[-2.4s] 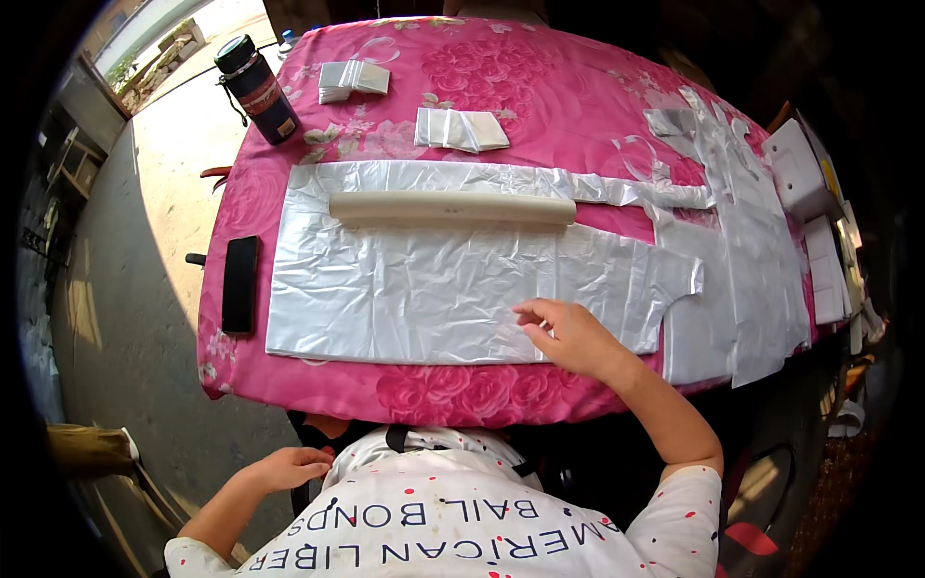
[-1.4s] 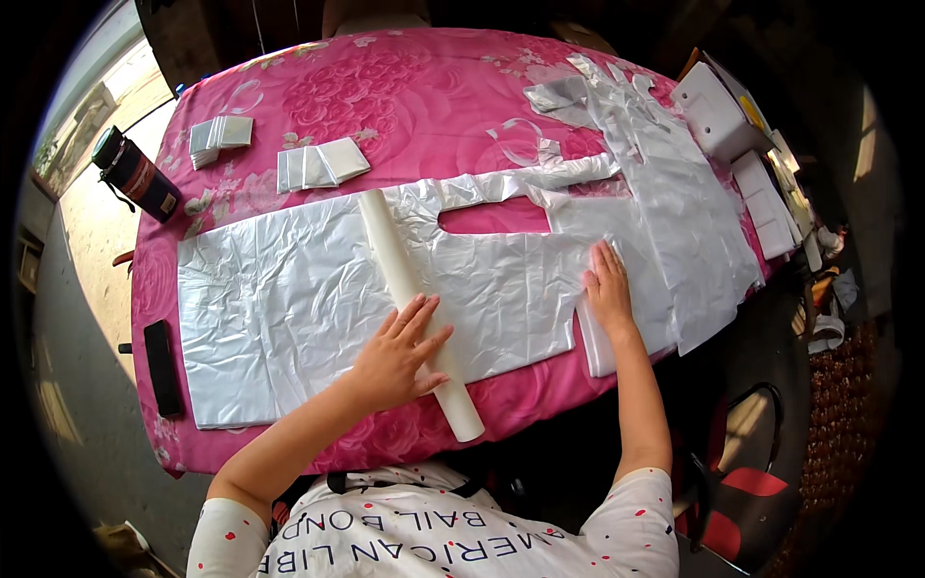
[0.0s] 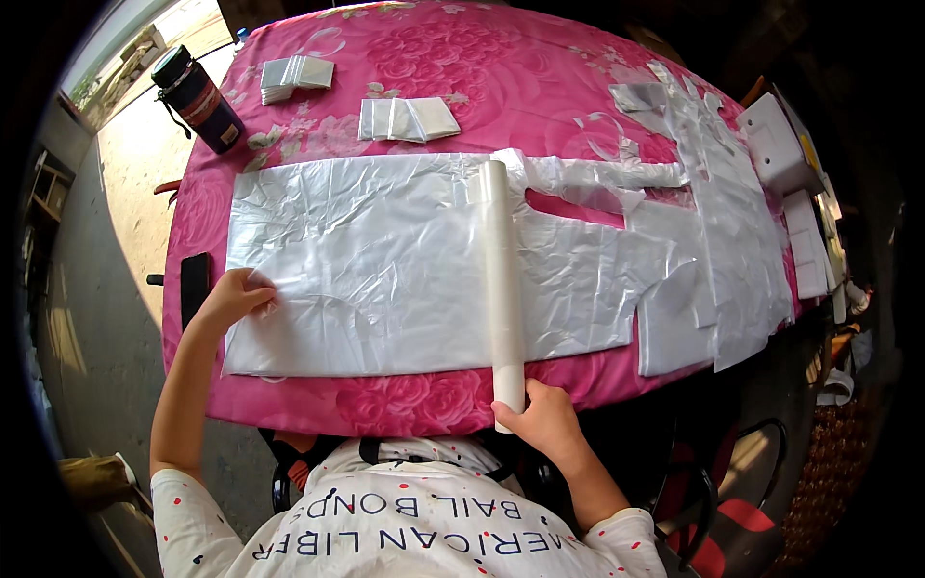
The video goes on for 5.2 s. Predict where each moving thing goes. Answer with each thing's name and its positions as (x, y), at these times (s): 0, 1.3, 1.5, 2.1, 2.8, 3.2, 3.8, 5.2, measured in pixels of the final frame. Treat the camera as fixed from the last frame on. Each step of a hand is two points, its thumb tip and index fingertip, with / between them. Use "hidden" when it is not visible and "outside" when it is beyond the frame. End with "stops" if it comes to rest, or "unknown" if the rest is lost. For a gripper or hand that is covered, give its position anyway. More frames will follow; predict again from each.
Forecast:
white plastic pipe: (503, 293) (511, 295) (511, 295) (511, 295) (511, 295) (508, 304) (324, 298) (322, 307)
translucent plastic bag: (405, 267) (439, 258) (444, 255) (390, 254) (402, 273) (395, 273) (323, 276) (330, 264)
left hand: (272, 300)/(272, 293) (491, 321)/(488, 271) (494, 320)/(491, 272) (495, 317)/(486, 267) (384, 298)/(353, 250) (334, 316)/(311, 270) (266, 356)/(245, 319) (290, 427)/(340, 407)
right hand: (494, 405)/(518, 398) (654, 155)/(642, 142) (716, 134)/(705, 118) (266, 290)/(262, 226) (716, 183)/(707, 190) (519, 338)/(514, 284) (355, 322)/(335, 283) (305, 263)/(314, 252)

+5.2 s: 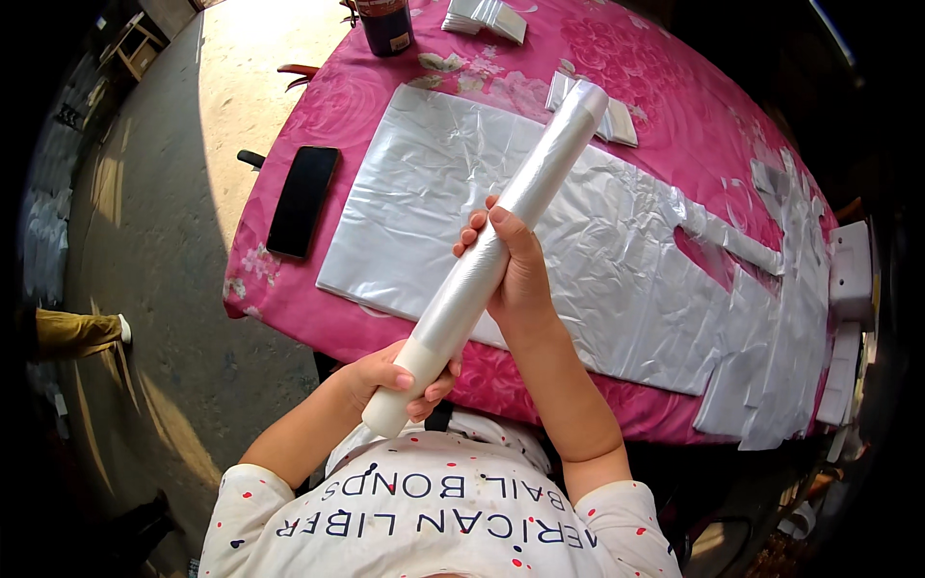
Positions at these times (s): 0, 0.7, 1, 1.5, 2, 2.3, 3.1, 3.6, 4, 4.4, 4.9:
white plastic pipe: (487, 260) (446, 331) (444, 335) (404, 397) (514, 291) (524, 287) (672, 249) (547, 238) (565, 187) stops
translucent plastic bag: (512, 220) (477, 294) (475, 295) (616, 247) (540, 261) (552, 252) (542, 252) (526, 275) (530, 273) (533, 295) (531, 301)
left hand: (410, 380)/(460, 370) (405, 389)/(413, 403) (409, 397)/(413, 402) (351, 439)/(359, 425) (488, 314)/(507, 277) (503, 401)/(535, 338) (502, 412)/(535, 348) (507, 418)/(530, 361) (480, 403)/(501, 382) (499, 403)/(514, 377) (491, 336)/(522, 320)
right hand: (496, 209)/(487, 199) (579, 184)/(577, 186) (541, 218)/(542, 230) (690, 200)/(687, 206) (597, 173)/(597, 181) (597, 164)/(595, 165) (667, 296)/(684, 260) (575, 264)/(567, 227) (552, 319)/(528, 294) (536, 336)/(521, 309) (541, 334)/(530, 314)

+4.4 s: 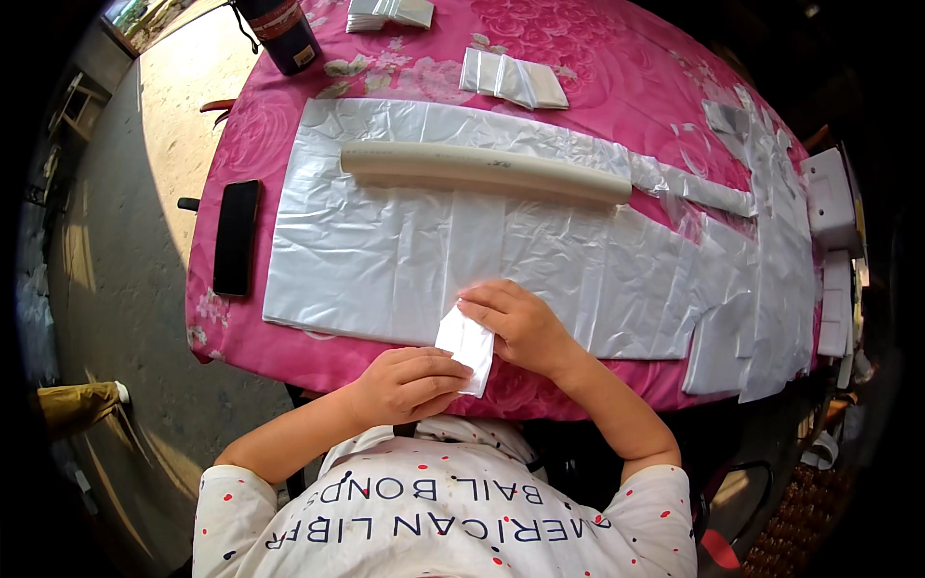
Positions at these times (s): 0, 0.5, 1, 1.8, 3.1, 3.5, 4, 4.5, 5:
translucent plastic bag: (473, 289) (473, 295) (477, 250) (480, 249) (469, 265) (478, 265) (457, 268) (347, 382) (466, 153)
left hand: (458, 406)/(464, 380) (440, 337)/(467, 316) (458, 317)/(443, 251) (460, 301)/(471, 252) (462, 295)/(449, 231) (502, 315)/(462, 234) (439, 348)/(426, 293) (361, 406)/(370, 409) (344, 390)/(336, 350)
right hand: (487, 329)/(463, 306) (491, 327)/(474, 309) (495, 282)/(494, 290) (513, 278)/(485, 248) (484, 272)/(497, 291) (486, 278)/(499, 284) (454, 284)/(463, 239) (342, 422)/(322, 369) (497, 164)/(498, 157)

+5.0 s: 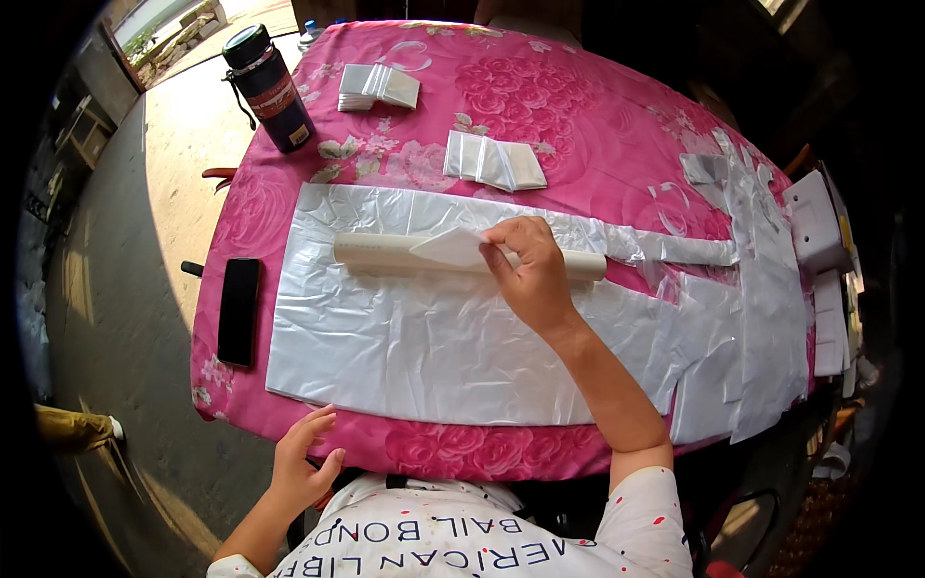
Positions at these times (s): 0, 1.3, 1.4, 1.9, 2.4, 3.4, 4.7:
white plastic pipe: (468, 256) (548, 362) (549, 363) (552, 361) (555, 359) (564, 359) (565, 361)
translucent plastic bag: (452, 249) (540, 164) stops
translucent plastic bag: (462, 311) (462, 311) (488, 308) (484, 302) (482, 302) (485, 302) (452, 302)
left hand: (344, 454)/(337, 419) (546, 414)/(555, 351) (543, 407)/(550, 344) unknown
right hand: (483, 253)/(484, 246) (652, 368)/(670, 338) (687, 359)/(704, 337) (701, 335)/(710, 320) (649, 333)/(660, 305) (714, 356)/(722, 339) (543, 458)/(581, 446)

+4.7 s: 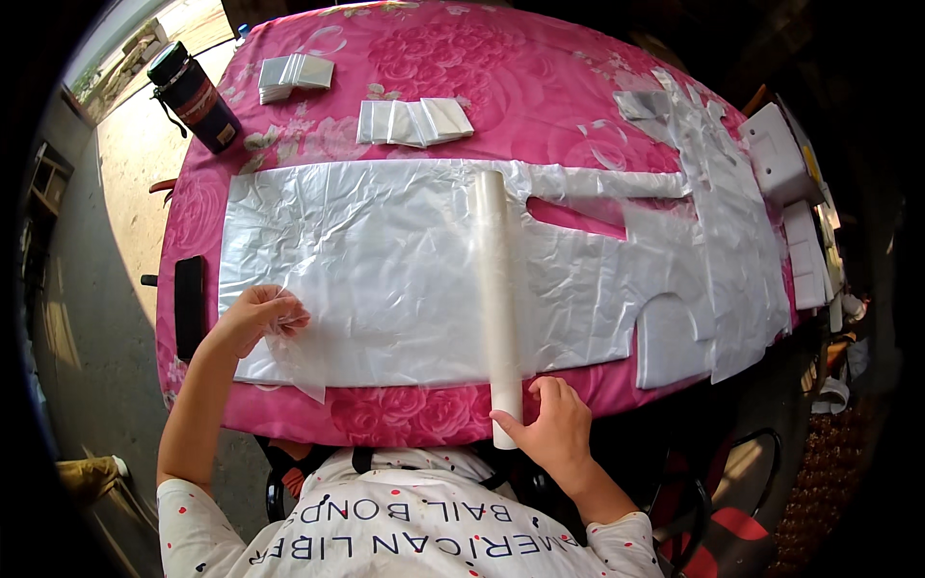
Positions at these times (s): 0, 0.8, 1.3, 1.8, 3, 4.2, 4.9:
white plastic pipe: (499, 308) (513, 310) (503, 311) (503, 311) (505, 313) (309, 312) (259, 316)
translucent plastic bag: (405, 277) (420, 271) (427, 265) (424, 260) (410, 273) (304, 281) (261, 276)
left hand: (293, 298)/(297, 307) (489, 327)/(496, 280) (487, 329)/(485, 284) (485, 330)/(483, 285) (447, 167)/(473, 191) (255, 414)/(251, 390) (255, 454)/(292, 407)
right hand: (493, 413)/(533, 397) (500, 419)/(526, 412) (512, 228)/(512, 243) (622, 110)/(608, 95) (519, 322)/(516, 276) (290, 340)/(265, 299) (210, 266)/(215, 258)

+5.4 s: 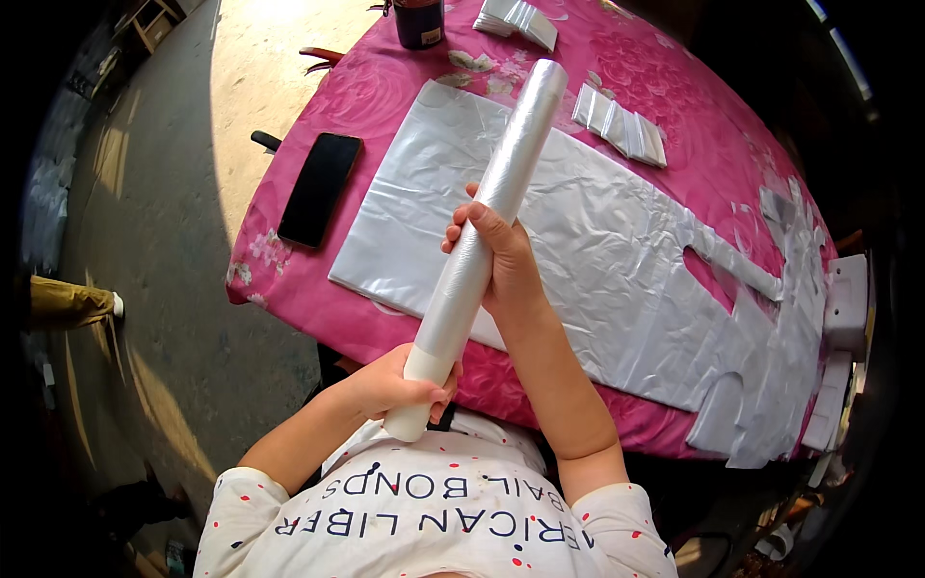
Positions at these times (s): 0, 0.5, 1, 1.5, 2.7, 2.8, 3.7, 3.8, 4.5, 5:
white plastic pipe: (478, 249) (455, 313) (433, 344) (440, 355) (531, 276) (531, 276) (547, 315) (547, 293) (577, 198) (577, 198)
translucent plastic bag: (493, 211) (485, 284) (473, 308) (518, 293) (563, 249) (558, 250) (534, 273) (535, 267) (531, 293) (535, 299)
left hand: (444, 396)/(460, 373) (427, 360)/(428, 376) (398, 391)/(408, 405) (399, 416)/(405, 401) (503, 408)/(537, 348) (504, 410)/(536, 350) (508, 421)/(537, 367) (509, 423)/(537, 371) (472, 406)/(496, 396) (493, 379)/(525, 341)
right hand: (474, 204)/(471, 189) (511, 232)/(518, 221) (558, 229)/(552, 236) (610, 228)/(606, 234) (624, 204)/(630, 183) (619, 215)/(628, 189) (585, 343)/(581, 308) (584, 321)/(579, 285) (543, 348)/(520, 324) (534, 340)/(525, 317)

